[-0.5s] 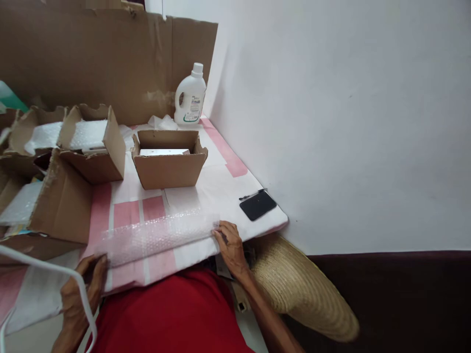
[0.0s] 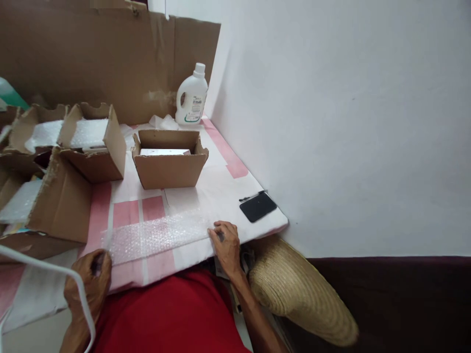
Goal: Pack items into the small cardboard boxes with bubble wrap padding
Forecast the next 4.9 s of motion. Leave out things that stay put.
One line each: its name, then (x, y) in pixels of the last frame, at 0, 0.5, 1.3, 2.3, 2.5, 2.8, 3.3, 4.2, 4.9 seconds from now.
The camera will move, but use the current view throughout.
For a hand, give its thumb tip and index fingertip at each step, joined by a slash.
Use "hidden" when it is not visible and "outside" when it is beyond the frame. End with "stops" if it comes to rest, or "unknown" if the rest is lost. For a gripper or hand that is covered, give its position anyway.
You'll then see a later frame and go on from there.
clear bubble wrap sheet: (158, 236) (152, 237) (150, 238) (159, 234) (161, 235) (162, 234) (180, 224) (183, 223) (188, 224)
left hand: (108, 255)/(103, 250) (149, 268)/(155, 247) (153, 269)/(158, 246) (108, 264)/(100, 271) (108, 265)/(96, 270) (113, 260)/(102, 258) (170, 234)/(164, 240) (181, 238)/(182, 239) (185, 238)/(175, 232)
right hand: (213, 229)/(213, 235) (214, 227)/(214, 232) (182, 251)/(196, 220) (151, 274)/(149, 251) (151, 274)/(150, 251) (151, 272)/(151, 250) (154, 270)/(151, 255) (184, 253)/(179, 242) (185, 245)/(182, 240)

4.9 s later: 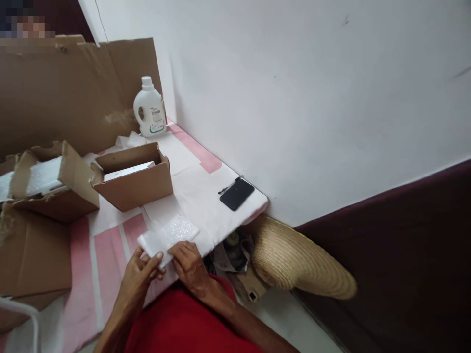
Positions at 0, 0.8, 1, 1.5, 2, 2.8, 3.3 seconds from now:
clear bubble wrap sheet: (168, 236) (185, 235) (187, 241) (180, 234) (186, 241) (117, 163) (126, 170)
left hand: (161, 253)/(156, 249) (187, 255)/(187, 231) (191, 259)/(193, 235) (169, 239)/(168, 227) (174, 243)/(173, 237) (108, 160)/(108, 149) (127, 174)/(131, 170)
right hand: (171, 258)/(167, 254) (193, 247)/(187, 242) (191, 244)/(184, 232) (192, 224)/(188, 215) (189, 227)/(190, 208) (125, 160)/(130, 158) (132, 166)/(122, 166)

